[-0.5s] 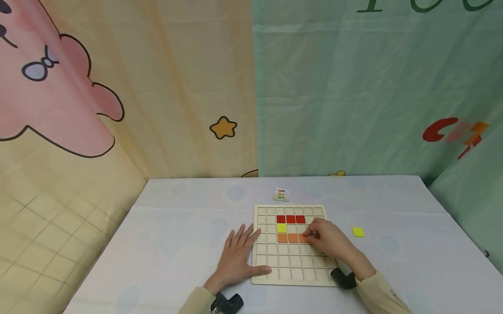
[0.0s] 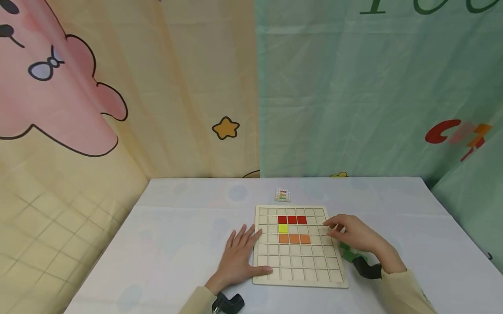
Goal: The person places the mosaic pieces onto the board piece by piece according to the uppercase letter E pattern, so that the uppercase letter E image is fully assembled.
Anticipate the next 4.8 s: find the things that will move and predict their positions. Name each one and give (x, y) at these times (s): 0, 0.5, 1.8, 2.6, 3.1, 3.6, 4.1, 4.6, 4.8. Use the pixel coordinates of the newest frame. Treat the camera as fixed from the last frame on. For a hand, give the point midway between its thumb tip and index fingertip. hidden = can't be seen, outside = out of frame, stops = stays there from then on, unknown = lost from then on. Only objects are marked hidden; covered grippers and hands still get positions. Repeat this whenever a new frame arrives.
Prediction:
yellow square tile: (360, 232) (359, 232) (357, 231) (319, 230) (292, 248) (285, 248) stops
right hand: (325, 232) (358, 235) (354, 235) (314, 233) (289, 249) (283, 249) (285, 254) (303, 258) (321, 246)

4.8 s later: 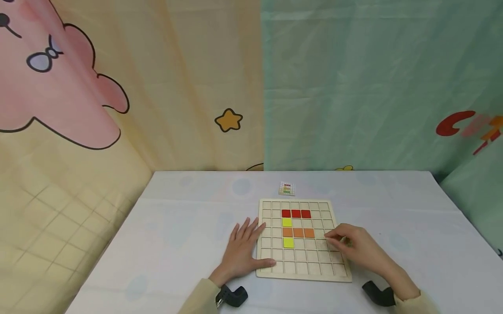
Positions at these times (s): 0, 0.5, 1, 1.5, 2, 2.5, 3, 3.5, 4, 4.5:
green square tile: (349, 238) (349, 238) (347, 236) (312, 245) (288, 255) stops
right hand: (325, 242) (349, 240) (347, 238) (310, 247) (287, 258) (290, 260) (292, 264) (324, 253) (353, 255) (352, 255)

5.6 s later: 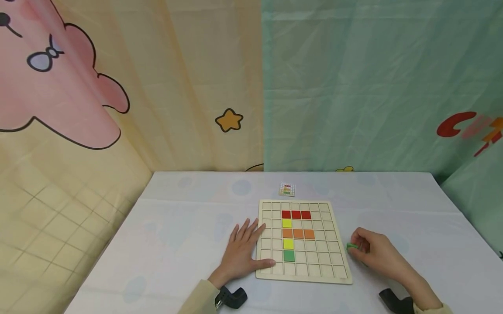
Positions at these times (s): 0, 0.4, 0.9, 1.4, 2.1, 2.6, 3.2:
green square tile: (352, 247) (334, 245) (310, 258) (300, 255) stops
right hand: (350, 249) (330, 249) (307, 261) (300, 258) (304, 262) (344, 256) (370, 265)

